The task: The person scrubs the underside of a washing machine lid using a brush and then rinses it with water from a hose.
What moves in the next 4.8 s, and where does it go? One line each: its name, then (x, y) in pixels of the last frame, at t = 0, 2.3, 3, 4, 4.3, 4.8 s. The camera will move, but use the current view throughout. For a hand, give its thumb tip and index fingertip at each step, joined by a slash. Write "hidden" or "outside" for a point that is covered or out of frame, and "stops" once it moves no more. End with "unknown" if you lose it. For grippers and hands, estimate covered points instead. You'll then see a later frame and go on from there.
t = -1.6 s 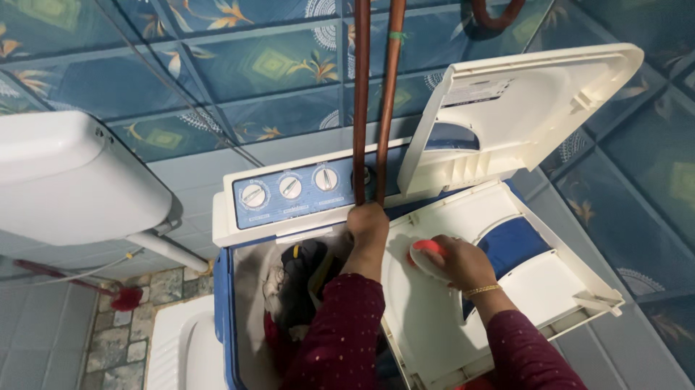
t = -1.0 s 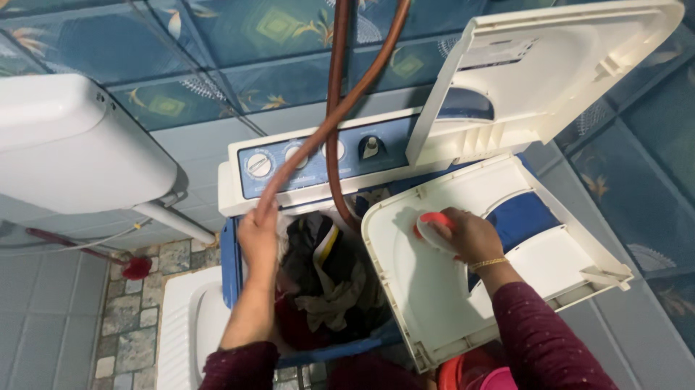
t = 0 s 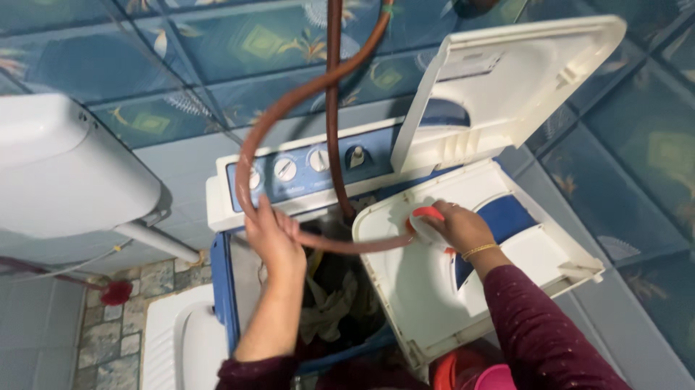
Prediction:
brown rubber water hose: (245, 163) (286, 187) (257, 179) (260, 160) (284, 145) (269, 154)
red and white scrub brush: (429, 223) (425, 184) (442, 203) (447, 198) (460, 195) (468, 195)
left hand: (263, 199)/(256, 188) (357, 255)/(356, 251) (320, 257)/(320, 254) (324, 244)/(325, 241) (352, 242)/(353, 239) (325, 234)/(325, 229)
right hand: (426, 219)/(434, 213) (423, 186)/(427, 196) (422, 229)/(436, 200) (420, 212)/(424, 186) (428, 214)/(436, 191) (429, 210)/(439, 193)

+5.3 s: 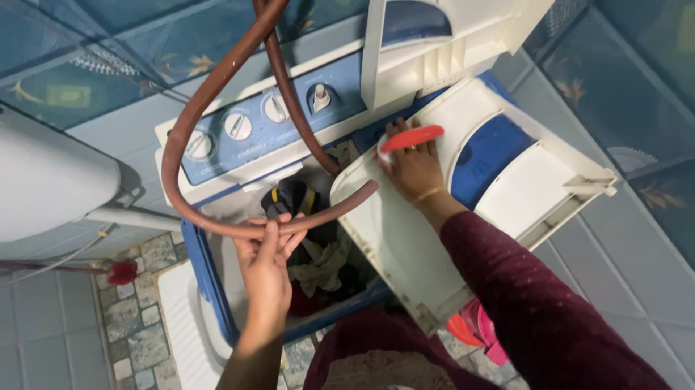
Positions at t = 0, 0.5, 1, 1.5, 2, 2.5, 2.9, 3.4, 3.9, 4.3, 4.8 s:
brown rubber water hose: (177, 141) (202, 140) (253, 120) (278, 110) (244, 120) (254, 140) (214, 164) (176, 185) (187, 168) (218, 153) (243, 143)
red and white scrub brush: (410, 141) (442, 141) (542, 160) (538, 188) (534, 188) (499, 200) (452, 231) (405, 175) (413, 137) (456, 103) (463, 113)
detached white and blue washer lid: (462, 197) (467, 201) (480, 198) (487, 200) (467, 180) (463, 175) (461, 175) (457, 182) (456, 181) (452, 178) (455, 183)
left hand: (272, 225)/(264, 221) (304, 221)/(303, 221) (366, 212)/(366, 213) (390, 225)/(386, 224) (343, 217)/(341, 219) (354, 230)/(348, 228) (303, 247)/(294, 242) (279, 247)/(262, 240) (315, 229)/(294, 225) (344, 202)/(327, 202) (379, 180)/(363, 183)
right hand: (375, 162)/(387, 129) (410, 168)/(412, 134) (494, 186)/(515, 149) (499, 214)/(512, 177) (491, 208)/(507, 171) (472, 229)/(475, 195) (436, 267)/(423, 245) (382, 207)/(377, 180) (395, 159)/(397, 124) (425, 132)/(424, 115) (445, 140)/(449, 130)

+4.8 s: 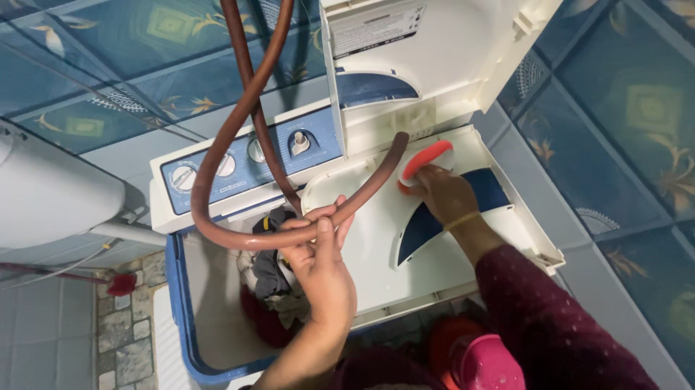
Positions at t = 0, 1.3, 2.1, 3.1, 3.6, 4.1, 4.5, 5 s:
brown rubber water hose: (204, 184) (364, 192) (352, 180) (344, 173) (440, 27) outside (445, 13) (347, 87)
red and white scrub brush: (426, 163) (438, 149) stops
left hand: (325, 222)/(312, 223) (432, 155)/(430, 153) (440, 131)/(446, 140) (438, 142)/(428, 143) (437, 37)/(413, 45) (483, 2)/outside (435, 33)/(420, 39) (348, 110)/(348, 115)
right hand: (411, 186)/(416, 177) (462, 171)/(458, 173) (446, 166)/(441, 163) (469, 17)/(447, 25) outside outside outside (354, 94)/(348, 57)

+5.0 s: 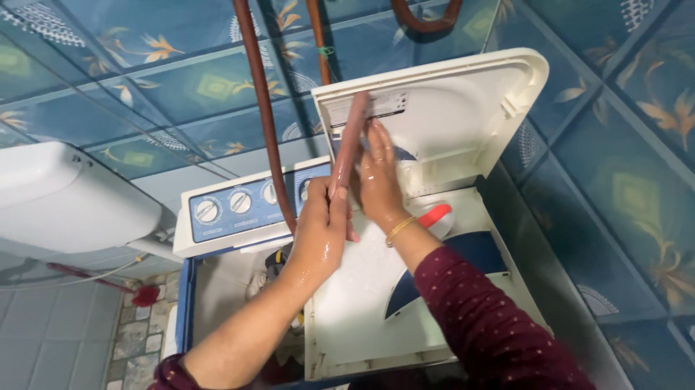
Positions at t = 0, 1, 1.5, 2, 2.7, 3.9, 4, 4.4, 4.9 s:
brown rubber water hose: (343, 168) (353, 202) (369, 213) (356, 214) (341, 256) (369, 202) (369, 206) (371, 223) (374, 232)
left hand: (341, 189)/(343, 190) (357, 216)/(355, 217) (370, 217)/(365, 211) (357, 227)/(352, 226) (408, 217)/(403, 207) (490, 144)/(498, 115) (490, 151)/(499, 120) (473, 181)/(478, 154) (487, 202)/(480, 188)
right hand: (358, 164)/(354, 134) (350, 204)/(343, 168) (399, 188)/(412, 161) (372, 201)/(371, 183) (425, 184)/(422, 178) (501, 149)/(494, 139) (497, 155)/(491, 144) (480, 178)/(473, 177) (507, 138)/(490, 137)

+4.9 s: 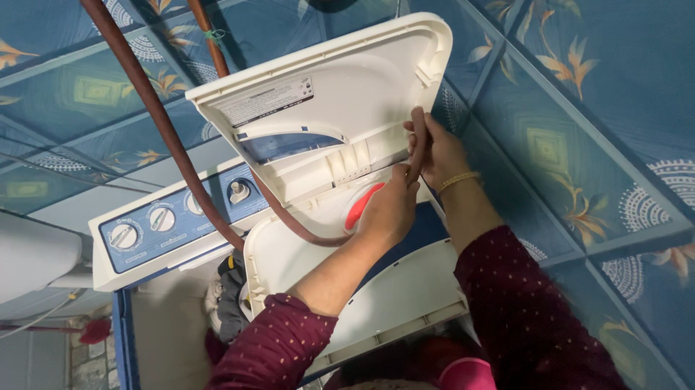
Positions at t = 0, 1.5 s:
brown rubber water hose: (309, 237) (353, 273)
left hand: (416, 186)/(408, 172) (420, 109)/(412, 138)
right hand: (429, 115)/(414, 116) (397, 139)/(396, 152)

